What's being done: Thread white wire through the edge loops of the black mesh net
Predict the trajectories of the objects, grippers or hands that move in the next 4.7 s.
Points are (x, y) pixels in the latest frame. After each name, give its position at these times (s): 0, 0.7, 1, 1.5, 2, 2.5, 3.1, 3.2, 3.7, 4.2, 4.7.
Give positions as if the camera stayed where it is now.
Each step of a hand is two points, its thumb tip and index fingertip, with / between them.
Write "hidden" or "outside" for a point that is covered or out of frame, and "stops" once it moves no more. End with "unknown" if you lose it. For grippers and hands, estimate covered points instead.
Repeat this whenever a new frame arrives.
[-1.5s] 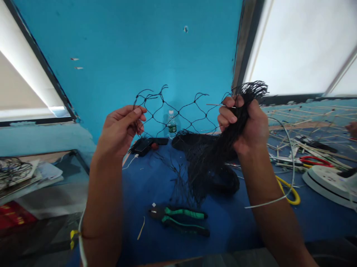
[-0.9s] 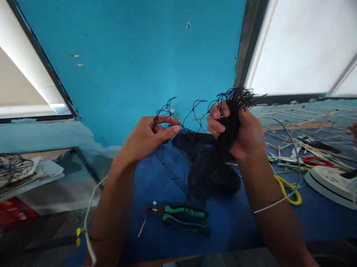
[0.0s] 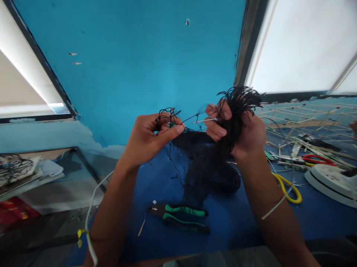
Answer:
black mesh net: (216, 154) (216, 156) (215, 156) (212, 158) (213, 159) (213, 160) (209, 156) (209, 156) (211, 159) (216, 159) (214, 158)
white wire: (284, 135) (267, 132) (260, 135) (256, 132) (257, 130) (254, 140) (252, 135) (252, 134) (250, 134) (253, 144) (252, 135)
left hand: (186, 128)/(180, 125) (185, 126)/(181, 124) (180, 124)/(178, 124) (185, 128)/(181, 132) (190, 130)/(183, 132) (190, 133)/(183, 129) (170, 108)/(171, 113) (179, 118)/(174, 112) (189, 131)/(185, 119) (190, 142)/(188, 117) (183, 128)/(181, 111)
right hand: (246, 103)/(231, 119) (241, 103)/(214, 116) (234, 92)/(218, 108) (220, 100)/(190, 125) (217, 101)/(188, 126) (221, 98)/(190, 129) (230, 90)/(211, 112) (230, 90)/(210, 112) (216, 99)/(197, 119) (224, 97)/(202, 118) (222, 96)/(201, 116)

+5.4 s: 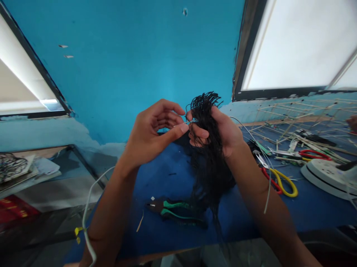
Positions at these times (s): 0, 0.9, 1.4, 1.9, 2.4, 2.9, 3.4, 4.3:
black mesh net: (209, 156) (186, 136) (178, 131) (178, 131) (182, 133) (185, 135) (182, 133) (180, 135)
white wire: (241, 124) (201, 84) (181, 71) (175, 58) (180, 73) (180, 90) (165, 72) (165, 87)
left hand: (190, 129)/(184, 116) (143, 97)/(139, 117) (120, 89)/(119, 109) (117, 87)/(118, 107) (123, 91)/(123, 109) (136, 98)/(132, 114) (116, 93)/(117, 108) (123, 103)/(124, 115)
right hand: (208, 92)/(190, 119) (214, 94)/(207, 97) (209, 100)/(229, 77) (213, 101)/(205, 93) (217, 99)/(258, 81) (177, 95)/(180, 103) (206, 94)/(199, 100) (195, 108)/(193, 113)

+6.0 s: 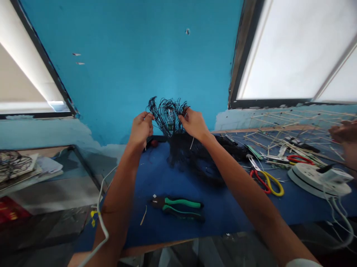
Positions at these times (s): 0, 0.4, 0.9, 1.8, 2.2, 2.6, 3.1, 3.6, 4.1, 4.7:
black mesh net: (183, 145) (183, 147) (183, 145) (187, 148) (186, 145) (185, 146) (184, 146) (176, 140) (193, 152) (186, 141)
white wire: (167, 110) (170, 114) (177, 112) (177, 121) (178, 114) (177, 117) (178, 118) (170, 113) (161, 122) (168, 124)
left hand: (152, 116)/(151, 119) (153, 118)/(151, 120) (153, 118)/(151, 124) (162, 124)/(160, 131) (155, 121)/(155, 130) (151, 117)/(151, 127) (156, 119)/(158, 124) (160, 120)/(163, 120) (159, 126)/(160, 131) (167, 127)/(165, 128)
right hand: (180, 116)/(182, 116) (181, 124)/(183, 123) (192, 117)/(191, 119) (188, 120)/(191, 128) (194, 118)/(190, 123) (192, 127)/(191, 133) (189, 129)/(188, 126) (174, 138)/(171, 141) (173, 147)/(169, 151) (172, 142)/(177, 147)

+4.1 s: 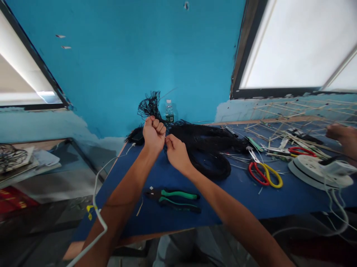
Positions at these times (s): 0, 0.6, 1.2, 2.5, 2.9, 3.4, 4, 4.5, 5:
black mesh net: (190, 143) (182, 132) (190, 141) (187, 131) (190, 133) (189, 134) (189, 133) stops
white wire: (155, 111) (162, 114) (166, 112) (152, 105) (159, 124) (161, 119) (162, 117) (162, 110) (162, 110)
left hand: (153, 117)/(153, 121) (161, 117)/(159, 118) (162, 116)/(162, 118) (118, 87)/(134, 103) (101, 73)/(110, 103) (81, 74)/(108, 116) (119, 119)/(120, 134) (92, 100)/(116, 130) (110, 114)/(117, 136)
right hand: (168, 138)/(164, 143) (167, 134)/(173, 138) (163, 139)/(164, 150) (201, 91)/(195, 101) (234, 74)/(218, 101) (268, 70)/(232, 107) (236, 92)/(228, 117) (263, 79)/(230, 116) (249, 83)/(222, 115)

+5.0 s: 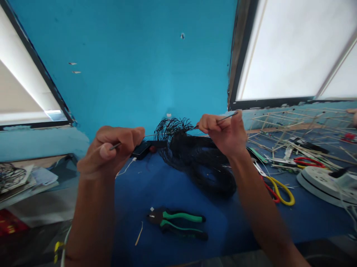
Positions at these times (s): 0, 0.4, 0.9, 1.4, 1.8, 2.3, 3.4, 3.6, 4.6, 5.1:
black mesh net: (191, 154) (190, 153) (190, 152) (206, 167) (191, 163) (191, 164) (188, 171) (189, 173) (195, 172) (194, 166)
white wire: (165, 133) (163, 130) (161, 132) (170, 169) (154, 174) (148, 168) (154, 160) (154, 161) (159, 158) (154, 158)
left hand: (115, 143)/(120, 160) (127, 155)/(123, 161) (146, 190)/(143, 180) (196, 165)/(201, 157) (171, 138)/(172, 137) (170, 141)/(168, 147) (171, 148)/(174, 145) (174, 152)/(178, 149) (183, 153)/(184, 152) (169, 148)/(168, 148)
right hand: (246, 107)/(223, 133) (232, 116)/(217, 136) (237, 120)/(221, 132) (197, 118)/(192, 124) (182, 129)/(181, 132) (181, 140)/(183, 142) (179, 152)/(180, 151) (181, 155)/(182, 154) (189, 159)/(188, 159) (176, 195)/(178, 197)

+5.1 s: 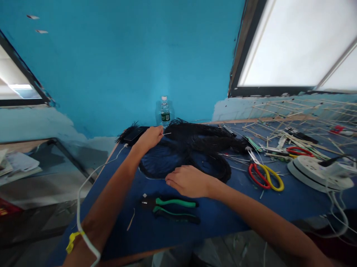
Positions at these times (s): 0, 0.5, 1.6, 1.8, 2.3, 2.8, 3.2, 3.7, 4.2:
black mesh net: (189, 154) (186, 155) (189, 162) (188, 158) (186, 157) (187, 149) (185, 145) stops
white wire: (146, 145) (146, 141) (152, 163) (158, 187) (152, 182) (134, 122) (132, 107) (112, 75) (113, 108)
left hand: (162, 135)/(162, 135) (163, 133)/(163, 134) (184, 158)/(184, 168) (188, 182)/(189, 195) (181, 187)/(181, 194) (178, 127)/(170, 137) (173, 125)/(166, 132) (173, 124)/(167, 130) (171, 131)/(166, 133)
right hand: (169, 183)/(171, 185) (168, 181)/(169, 180) (189, 158)/(197, 162) (195, 182)/(204, 188) (195, 182)/(203, 188) (186, 127)/(194, 135) (178, 124)/(186, 130) (176, 124)/(183, 128) (174, 130)/(182, 131)

